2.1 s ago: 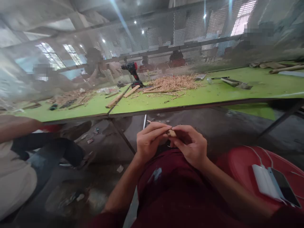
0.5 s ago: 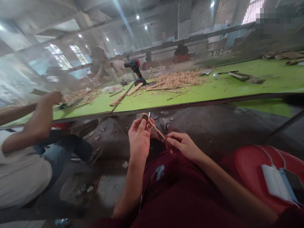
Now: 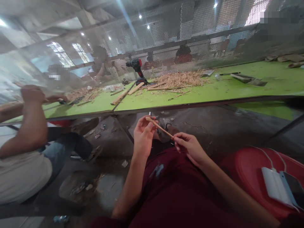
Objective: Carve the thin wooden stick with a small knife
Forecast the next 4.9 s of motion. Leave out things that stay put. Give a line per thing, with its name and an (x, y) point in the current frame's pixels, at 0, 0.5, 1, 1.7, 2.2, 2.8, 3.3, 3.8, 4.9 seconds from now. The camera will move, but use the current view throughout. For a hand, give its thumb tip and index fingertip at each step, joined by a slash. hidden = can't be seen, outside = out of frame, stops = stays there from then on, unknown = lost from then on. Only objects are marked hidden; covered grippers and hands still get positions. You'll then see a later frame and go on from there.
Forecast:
thin wooden stick with a rounded head: (161, 129) (160, 138) (158, 139) (159, 139) (158, 141) (159, 136) (160, 134) (162, 135) (163, 132)
left hand: (153, 121)/(149, 117) (141, 115)/(144, 122) (139, 116)/(140, 125) (139, 119)/(140, 129) (139, 119)/(139, 131) (141, 120)/(149, 120) (149, 126)/(151, 123) (157, 127)/(152, 126) (152, 125)/(152, 119)
right hand: (172, 138)/(173, 140) (171, 138)/(172, 146) (168, 141)/(171, 150) (169, 141)/(173, 144) (167, 143)/(174, 155) (170, 140)/(171, 151) (172, 140)/(173, 156) (171, 142)/(177, 154) (172, 140)/(173, 146)

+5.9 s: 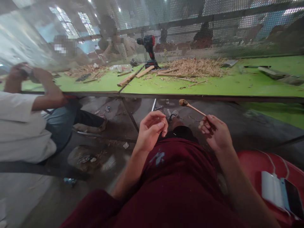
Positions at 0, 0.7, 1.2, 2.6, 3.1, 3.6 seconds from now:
thin wooden stick with a rounded head: (195, 110) (194, 113) (192, 116) (187, 125) (181, 124) (154, 104)
left hand: (166, 123)/(164, 117) (168, 123)/(165, 119) (167, 121)/(165, 121) (179, 128)/(176, 121) (172, 118)/(170, 116) (156, 84)/(159, 90)
right hand: (206, 115)/(205, 121) (204, 119)/(204, 124) (203, 121)/(202, 126) (200, 126)/(199, 131) (191, 128)/(192, 134) (193, 81)/(195, 78)

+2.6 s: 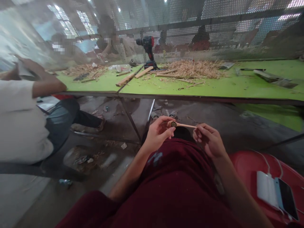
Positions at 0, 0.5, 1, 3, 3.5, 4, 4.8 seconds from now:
thin wooden stick with a rounded head: (185, 125) (179, 124) (153, 104) (170, 83) (170, 86) (165, 85) (166, 81)
left hand: (177, 128)/(174, 121) (170, 118)/(168, 116) (155, 84)/(157, 90) (173, 75)/(175, 74) (178, 77)/(177, 79) (178, 74)/(177, 73) (173, 72)/(173, 73)
right hand: (198, 126)/(196, 131) (189, 128)/(189, 134) (192, 82)/(193, 79) (187, 72)/(183, 80) (187, 71)/(182, 74) (185, 75)/(179, 77) (185, 74)/(179, 74)

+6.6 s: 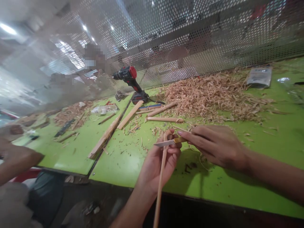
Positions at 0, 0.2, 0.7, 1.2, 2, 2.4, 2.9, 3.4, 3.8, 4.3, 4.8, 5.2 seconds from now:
thin wooden stick with a rounded head: (161, 181) (169, 180) (171, 184) (174, 185) (162, 182) (174, 183) (173, 185) (169, 184) (167, 183) (165, 175) (170, 179) (169, 180)
small knife with a yellow handle: (173, 141) (174, 141) (174, 142) (174, 140) (192, 107) (173, 140) (175, 140) (176, 139) (177, 137) (174, 140) stops
left hand: (163, 135)/(168, 130) (164, 134)/(168, 130) (168, 133)/(171, 126) (163, 133)/(168, 124) (156, 133)/(159, 131) (164, 134)/(167, 127) (162, 136)/(167, 128) (163, 136)/(169, 128) (163, 136)/(168, 131) (163, 138)/(167, 131) (162, 140)/(166, 130) (165, 141)/(169, 131)
right hand: (194, 141)/(177, 133) (197, 139)/(178, 132) (199, 137)/(179, 131) (195, 137)/(178, 134) (203, 114)/(192, 110) (188, 140)/(174, 133) (192, 138)/(179, 133) (191, 135)/(179, 132) (191, 132)/(181, 130) (187, 140)/(177, 134) (189, 139)/(176, 134) (191, 137)/(180, 131)

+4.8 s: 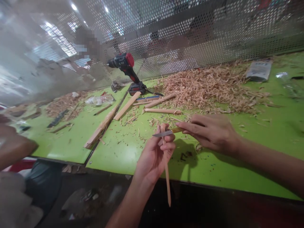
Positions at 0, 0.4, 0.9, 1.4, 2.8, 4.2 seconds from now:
thin wooden stick with a rounded head: (166, 166) (166, 167) (159, 168) (165, 163) (167, 168) (169, 160)
small knife with a yellow handle: (172, 132) (174, 130) (196, 94) (172, 135) (176, 131) (175, 137)
left hand: (160, 130)/(165, 120) (162, 131)/(167, 121) (160, 132)/(163, 126) (160, 132)/(164, 123) (164, 133)/(165, 129) (167, 126)/(164, 135)
right hand: (187, 129)/(175, 124) (189, 126)/(178, 121) (202, 101)/(194, 100) (181, 137)/(174, 130) (186, 128)/(184, 123) (188, 137)/(181, 129)

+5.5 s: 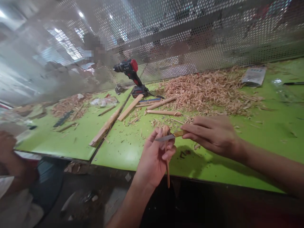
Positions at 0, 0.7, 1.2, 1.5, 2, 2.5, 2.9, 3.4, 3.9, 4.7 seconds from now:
thin wooden stick with a rounded head: (167, 161) (169, 161) (167, 160) (168, 158) (171, 154) (174, 158) (173, 157) (173, 155) (169, 155) (168, 155)
small knife with a yellow handle: (174, 136) (175, 135) (197, 100) (174, 139) (189, 117) (173, 142) (173, 146) (192, 118) (173, 130) (173, 134)
left hand: (166, 126)/(162, 133) (168, 127)/(162, 137) (168, 131)/(166, 141) (166, 127)/(162, 138) (174, 128)/(166, 139) (180, 128)/(171, 137) (182, 129)/(171, 138) (174, 128)/(173, 134) (167, 126)/(166, 131) (167, 127)/(160, 139)
right hand: (184, 135)/(180, 129) (185, 135)/(182, 128) (205, 104)/(199, 108) (187, 137)/(180, 131) (186, 126)/(182, 124) (186, 133)/(178, 131) (185, 136)/(180, 134) (186, 121)/(187, 127) (182, 133)/(171, 131) (186, 133)/(176, 127)

